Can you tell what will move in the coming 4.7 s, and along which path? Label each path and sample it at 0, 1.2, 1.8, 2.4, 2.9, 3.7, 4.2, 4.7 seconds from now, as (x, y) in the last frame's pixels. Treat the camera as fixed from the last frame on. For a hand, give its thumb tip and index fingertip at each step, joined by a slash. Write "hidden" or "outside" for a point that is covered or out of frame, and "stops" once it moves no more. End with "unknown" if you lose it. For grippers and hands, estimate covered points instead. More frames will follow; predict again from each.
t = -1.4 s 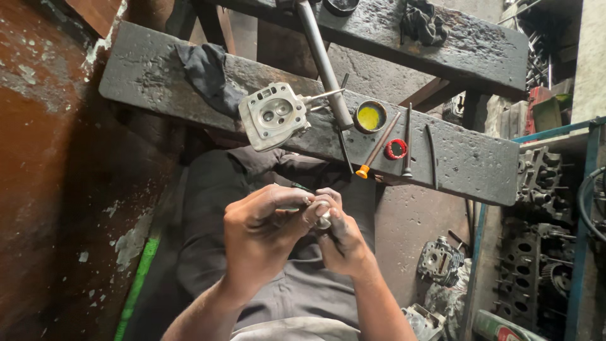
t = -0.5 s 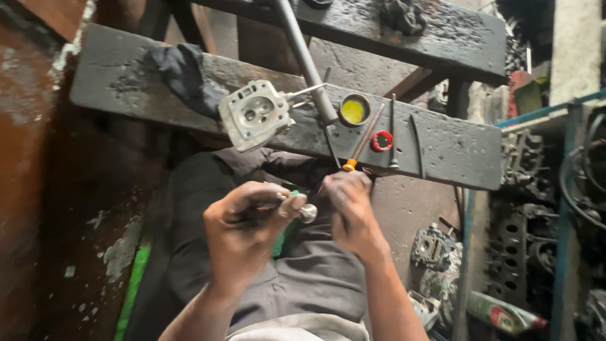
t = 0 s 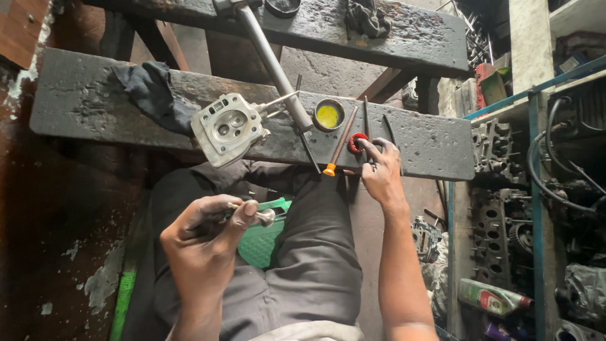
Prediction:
silver engine valve: (256, 213) (251, 212) (261, 203) (269, 216) (266, 215) (245, 207) (217, 178) (184, 123)
left hand: (251, 208)/(244, 203) (248, 203)/(241, 199) (257, 193)/(245, 179) (269, 206)/(267, 189) (263, 207)/(266, 195) (252, 203)/(248, 196) (238, 199)/(224, 195) (206, 160)/(224, 151)
right hand: (370, 166)/(363, 140) (369, 165)/(362, 139) (344, 227)/(346, 163) (326, 270)/(305, 209) (325, 260)/(297, 198) (311, 229)/(300, 166) (251, 184)/(275, 128) (214, 123)/(196, 95)

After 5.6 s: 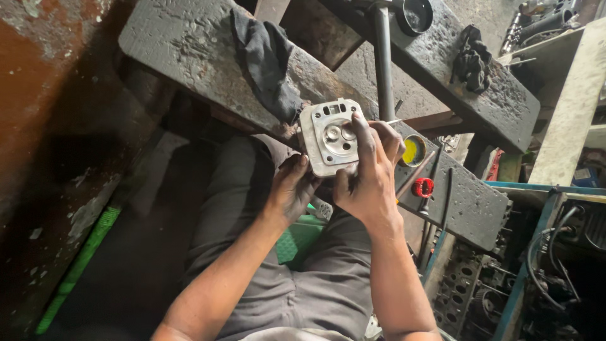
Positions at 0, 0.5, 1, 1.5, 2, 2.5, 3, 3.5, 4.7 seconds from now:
silver engine valve: (332, 134) (331, 134) (331, 137) (350, 135) stops
aluminium cylinder head: (334, 137) (333, 137) (334, 140) (354, 135) (343, 129) (341, 133) (341, 133) (341, 133) (356, 135)
dark grey rag: (266, 64) (266, 64) (266, 64) (285, 50) (278, 56) (314, 91) (294, 83) (277, 81) (303, 80)
long black rubber hose: (399, 106) (399, 106) (399, 106) (399, 106) (399, 106) (399, 106) (399, 106) (399, 106) (401, 220)
left hand: (301, 156)/(308, 155) (300, 157)/(314, 142) (298, 162)/(305, 159) (317, 162)/(313, 153) (312, 160)/(305, 150) (311, 167)/(299, 154) (289, 97)/(279, 85) (271, 90)/(267, 86) (373, 174)/(360, 143)
right hand: (345, 167)/(356, 113) (339, 170)/(349, 115) (340, 160)/(343, 105) (287, 68)/(308, 43) (288, 68)/(289, 65) (290, 156)/(285, 131) (397, 263)/(399, 247) (403, 254)/(410, 241) (390, 258)/(395, 259)

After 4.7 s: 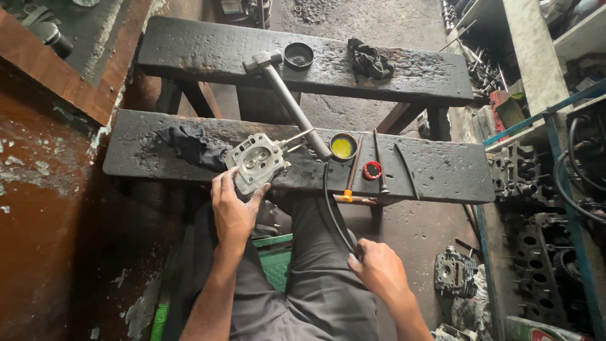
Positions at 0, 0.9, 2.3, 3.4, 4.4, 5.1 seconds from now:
long black rubber hose: (334, 214) (314, 250) (313, 141) (310, 140) (266, 221) (264, 251)
stick with orange suction cup: (354, 169) (354, 169) (354, 176) (320, 179) (313, 163) (313, 163)
left hand: (268, 186)/(238, 167) (315, 256)/(296, 238) (329, 149)/(310, 159) (325, 148)/(308, 160) (262, 223)/(248, 217) (260, 190)/(248, 159)
right hand: (350, 256)/(360, 255) (332, 255)/(333, 252) (332, 198)/(339, 201) (315, 195)/(320, 185) (259, 202)/(257, 210) (257, 205)/(257, 199)

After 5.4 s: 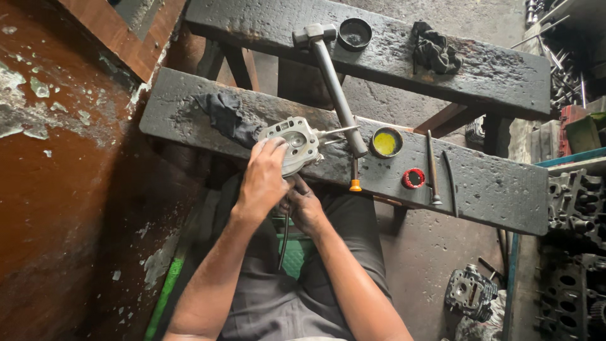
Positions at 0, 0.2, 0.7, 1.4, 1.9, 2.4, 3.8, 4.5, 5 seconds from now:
long black rubber hose: (286, 232) (285, 230) (285, 227) (283, 224) (285, 219) (294, 220) (290, 218) (293, 222) (289, 212)
right hand: (288, 189)/(285, 178) (289, 188)/(286, 171) (289, 187)/(285, 172) (291, 180)/(287, 169) (296, 179)/(292, 174) (297, 175)/(292, 183) (296, 175)/(292, 175) (298, 176)/(296, 182) (300, 179)/(294, 171)

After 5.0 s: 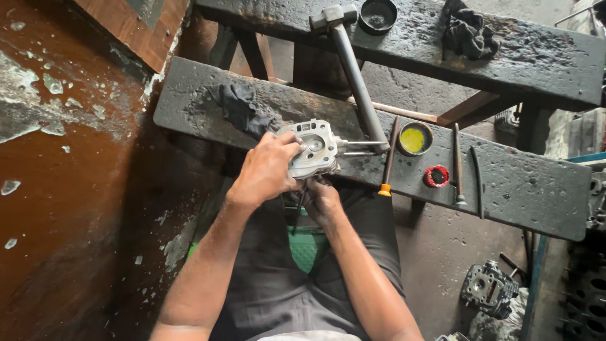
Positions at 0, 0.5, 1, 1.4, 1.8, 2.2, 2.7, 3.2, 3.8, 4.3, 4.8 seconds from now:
long black rubber hose: (298, 210) (297, 200) (305, 198) (311, 197) (311, 196) (312, 194) (312, 193) hidden hidden hidden hidden
stick with orange suction cup: (390, 156) (390, 156) (390, 156) (390, 156) (390, 156) (390, 156) (390, 156) (374, 158) (384, 146) (381, 154) (368, 155)
metal-handled hammer: (355, 77) (355, 77) (355, 77) (355, 77) (355, 77) (355, 77) (355, 77) (355, 77) (347, 78) (340, 78) (340, 78)
left hand: (297, 185)/(301, 154) (294, 181)/(297, 150) (297, 184)/(302, 148) (309, 188)/(269, 131) (317, 179)/(275, 140) (314, 176)/(269, 143) (310, 177)/(271, 137) (311, 175)/(283, 133) (313, 177)/(282, 135) (314, 175)/(285, 136) (314, 172)/(286, 136)
right hand: (311, 177)/(304, 168) (307, 178)/(298, 169) (314, 177)/(307, 173) (308, 193)/(305, 186) (304, 194)/(311, 192) (307, 199)/(307, 181) (300, 193)/(307, 184) (366, 188)/(372, 183) (371, 153)/(389, 144) (375, 170)/(396, 157) (370, 173)/(377, 162)

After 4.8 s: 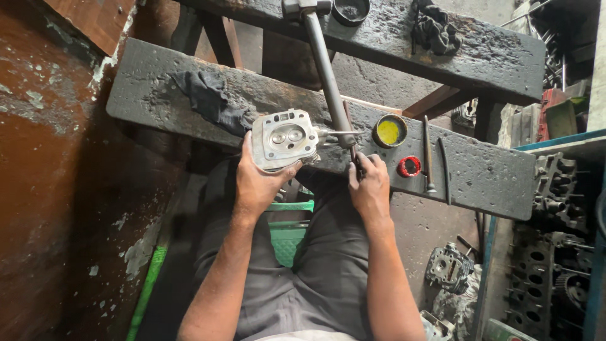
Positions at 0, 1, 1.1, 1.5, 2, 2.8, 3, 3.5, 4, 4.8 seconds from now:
long black rubber hose: hidden hidden hidden hidden (297, 190) (283, 201) (299, 185) hidden hidden hidden
stick with orange suction cup: (353, 147) (370, 148) stops
left hand: (301, 164)/(271, 127) (297, 172)/(238, 126) (295, 174)/(234, 128) (299, 168)/(243, 124) (301, 165)/(263, 127) (306, 164)/(244, 121) (298, 169)/(234, 132) (292, 168)/(250, 136) (293, 170)/(261, 136) (293, 177)/(256, 137)
right hand: (352, 165)/(358, 153) (321, 177)/(326, 172) (302, 186)/(309, 178) (288, 192)/(290, 174) (288, 188)/(290, 178) (288, 186)/(287, 172) (290, 188)/(289, 174) (287, 183)/(288, 171) (286, 187)/(290, 176) (290, 180)/(290, 171)

